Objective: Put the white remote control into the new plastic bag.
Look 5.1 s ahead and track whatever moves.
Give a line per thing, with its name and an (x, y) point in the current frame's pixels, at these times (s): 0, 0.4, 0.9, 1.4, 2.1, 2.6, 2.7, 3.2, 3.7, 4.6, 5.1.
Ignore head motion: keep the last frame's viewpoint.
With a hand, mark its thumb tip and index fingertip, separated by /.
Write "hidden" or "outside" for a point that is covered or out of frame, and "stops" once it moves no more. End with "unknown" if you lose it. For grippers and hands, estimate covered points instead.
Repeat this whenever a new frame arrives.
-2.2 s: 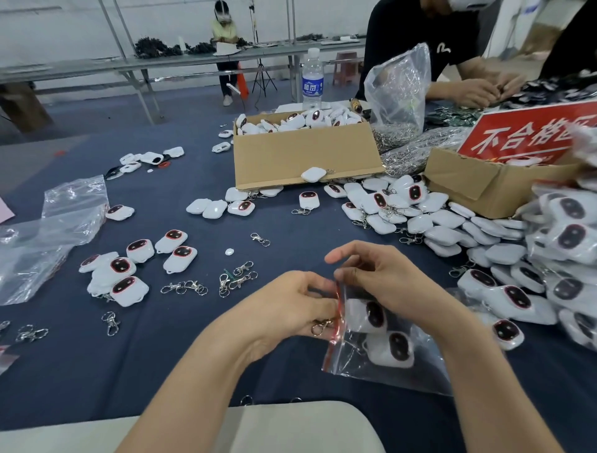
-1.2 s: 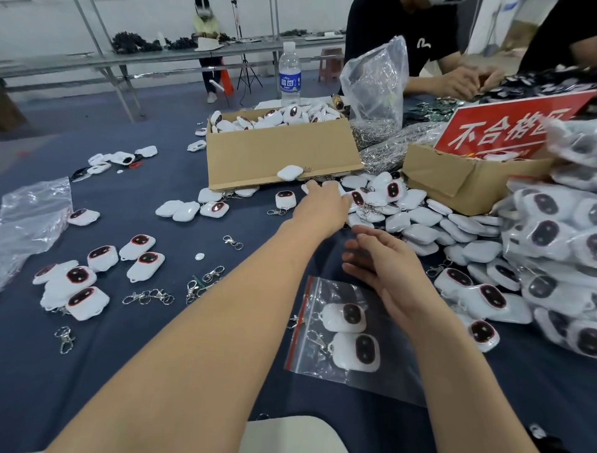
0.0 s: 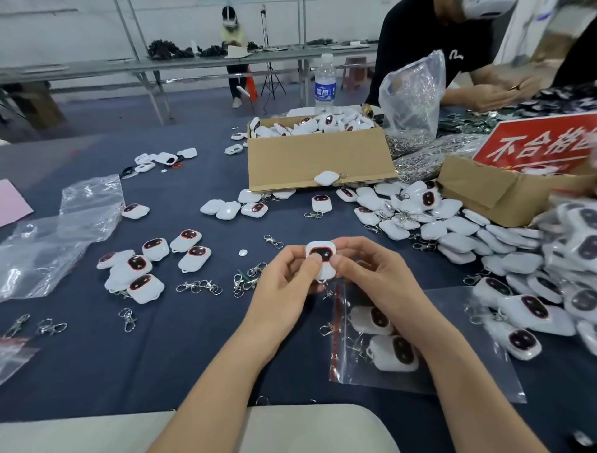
clear zip bag with red seal: (424, 340) (424, 340) (424, 340) (424, 340) (424, 340) (424, 340) (424, 340) (407, 348) (408, 345) (421, 347) (421, 347)
white remote keychain: (321, 260) (324, 260) (328, 262) (328, 260) (326, 262) (318, 256) (308, 257) (349, 308) (380, 309) (374, 320) (374, 320)
white remote keychain: hidden hidden hidden hidden hidden hidden hidden hidden hidden (352, 232) (330, 258)
left hand: (316, 257)/(327, 254) (319, 257)/(329, 256) (324, 260)/(332, 259) (330, 266)/(335, 250) (333, 269)/(331, 253) (321, 264)/(326, 247) (309, 262)/(315, 246) (340, 304)/(341, 292) (327, 275)/(343, 244) (341, 217)/(343, 242) (324, 253)/(335, 264)
right hand: (331, 258)/(327, 245) (333, 258)/(329, 247) (335, 256)/(332, 251) (335, 255)/(333, 250) (334, 258)/(331, 250) (334, 260)/(328, 247) (341, 251)/(333, 242) (354, 281)/(338, 271) (355, 276)/(343, 260) (367, 228)/(366, 228) (336, 248)/(329, 258)

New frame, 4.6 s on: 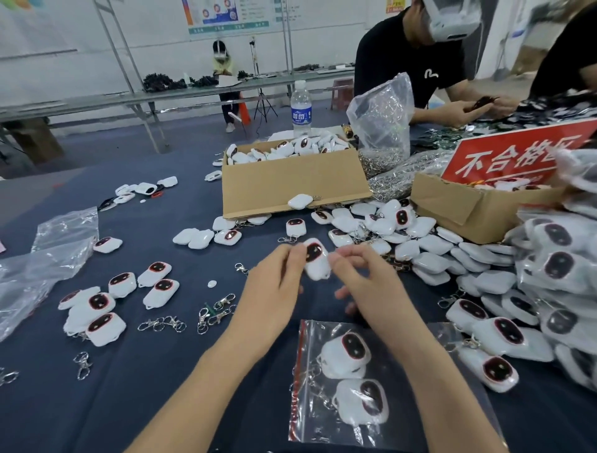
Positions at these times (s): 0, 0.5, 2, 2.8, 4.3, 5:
clear zip bag with red seal: (387, 385) (387, 385) (387, 385) (387, 385) (379, 385) (370, 398)
white remote keychain: (315, 259) (292, 288) (296, 289) (291, 287) (359, 389) (346, 398)
left hand: (302, 244)/(308, 269) (287, 282)/(298, 294) (301, 295)/(305, 279) (288, 282)/(287, 262) (318, 364)/(322, 360) (301, 341)/(326, 339)
right hand: (331, 255)/(331, 253) (299, 277)/(291, 288) (302, 285)/(299, 286) (302, 285)/(299, 273) (311, 313)/(310, 321) (313, 306)/(311, 314)

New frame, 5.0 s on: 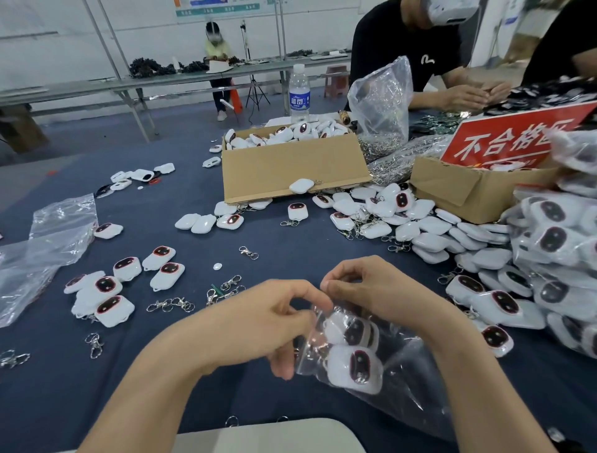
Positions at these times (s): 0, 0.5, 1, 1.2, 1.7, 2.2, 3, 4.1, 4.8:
white remote keychain: (342, 221) (347, 222) (315, 242) (301, 262) (301, 266) (306, 265) (304, 267) (296, 262) (292, 311)
left hand: (311, 315)/(335, 312) (342, 214)/(334, 227) (324, 249)/(318, 229) (303, 264)/(301, 251) (297, 261)/(309, 256) (299, 261)/(310, 254) (307, 271)/(313, 254) (287, 263)/(298, 249) (281, 303)/(295, 303)
right hand: (320, 284)/(318, 291) (371, 248)/(363, 250) (337, 239)/(327, 231) (314, 251)/(299, 251) (307, 261)/(298, 250) (312, 258)/(302, 251) (308, 267)/(302, 255) (305, 268)/(302, 250) (324, 282)/(308, 272)

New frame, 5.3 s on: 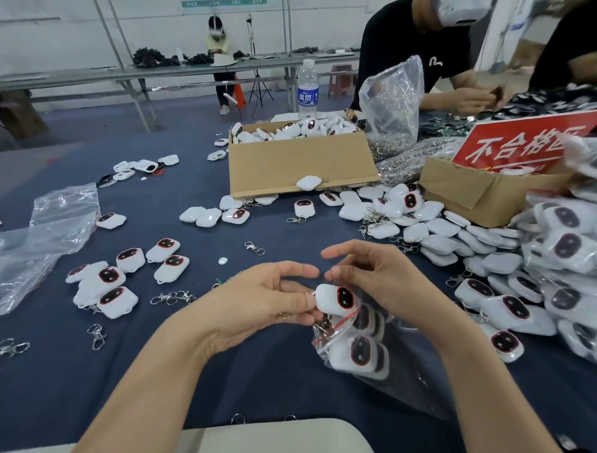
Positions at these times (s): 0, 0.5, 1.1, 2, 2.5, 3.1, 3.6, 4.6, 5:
clear zip bag with red seal: (387, 353) (386, 351) (378, 342) (385, 341) stops
white remote keychain: (335, 300) (335, 297) (357, 301) stops
white remote keychain: hidden hidden hidden hidden (318, 256) (322, 258) (322, 260) (313, 246) (269, 237)
left hand: (315, 301)/(320, 277) (317, 296)/(316, 285) (309, 285)/(312, 283) (379, 217)/(369, 217) (317, 253)/(325, 251) (321, 255)/(330, 248) (321, 257)/(333, 243) (308, 251)/(310, 228) (267, 241)/(283, 230)
right hand: (329, 270)/(320, 255) (334, 279)/(324, 261) (333, 256)/(328, 251) (402, 239)/(401, 222) (328, 256)/(323, 233) (329, 254)/(325, 242) (328, 253)/(324, 248) (332, 247)/(332, 230) (355, 233)/(353, 221)

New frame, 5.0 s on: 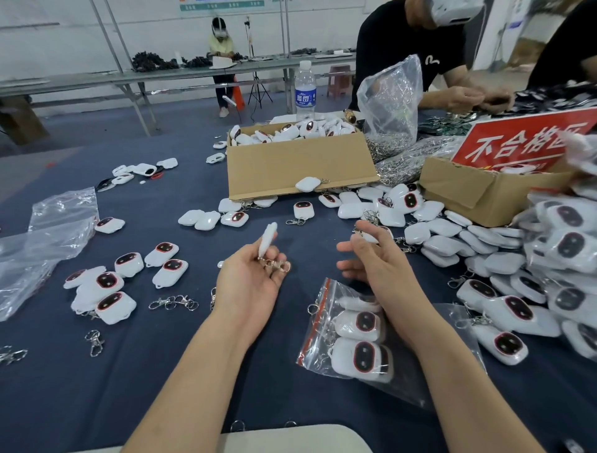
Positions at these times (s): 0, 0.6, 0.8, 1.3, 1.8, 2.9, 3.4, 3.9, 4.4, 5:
clear zip bag with red seal: (388, 343) (388, 343) (388, 343) (390, 350) (384, 353) (375, 349) (374, 345) (375, 340) stops
white remote keychain: (268, 240) (297, 302) (304, 304) (337, 302) (325, 307) (328, 306) (346, 312) (394, 332) stops
white remote keychain: (417, 234) (417, 234) (417, 234) (417, 234) (417, 234) (417, 234) (417, 234) (417, 234) (417, 234) (412, 248)
left hand: (266, 244)/(282, 233) (288, 291)/(305, 286) (295, 295)/(306, 291) (313, 308)/(330, 294) (303, 308)/(319, 293) (304, 305)/(322, 293) (325, 313)/(333, 306) (306, 306)/(320, 313) (325, 316)/(319, 309) (297, 273)/(300, 285)
right hand: (355, 235)/(353, 222) (344, 245)/(333, 234) (343, 250)/(332, 246) (347, 276)/(327, 267) (336, 290)/(322, 289) (326, 283)/(320, 287) (324, 278)/(316, 281) (366, 237)/(352, 230) (395, 254)/(390, 236) (412, 257)/(411, 238)

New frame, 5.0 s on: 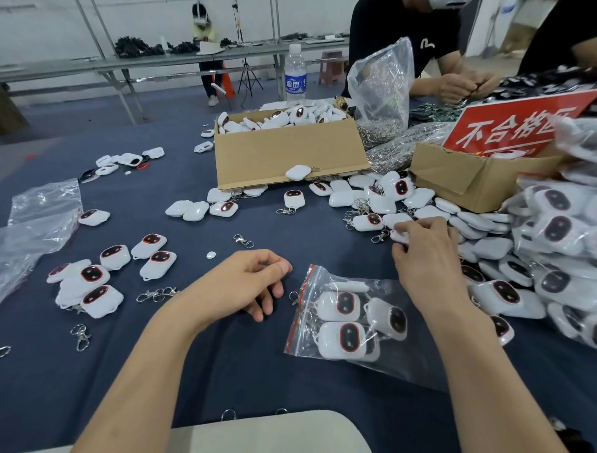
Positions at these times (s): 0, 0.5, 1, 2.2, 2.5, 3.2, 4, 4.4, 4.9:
white remote keychain: (402, 234) (372, 219) (334, 206) (308, 228) (316, 226) (310, 219) (306, 232) (292, 221) (308, 311)
left hand: (287, 262)/(291, 274) (282, 245)/(290, 252) (322, 206)/(329, 199) (305, 219)/(309, 218) (311, 219)/(315, 215) (314, 227)/(321, 213) (316, 232)/(314, 222) (284, 224)/(306, 209) (300, 306)/(313, 313)
right hand: (402, 244)/(402, 225) (371, 228)/(361, 200) (335, 215)/(334, 185) (321, 223)/(311, 221) (326, 215)/(317, 220) (326, 218)/(318, 212) (315, 238)/(313, 224) (339, 213)/(327, 209) (309, 275)/(311, 277)

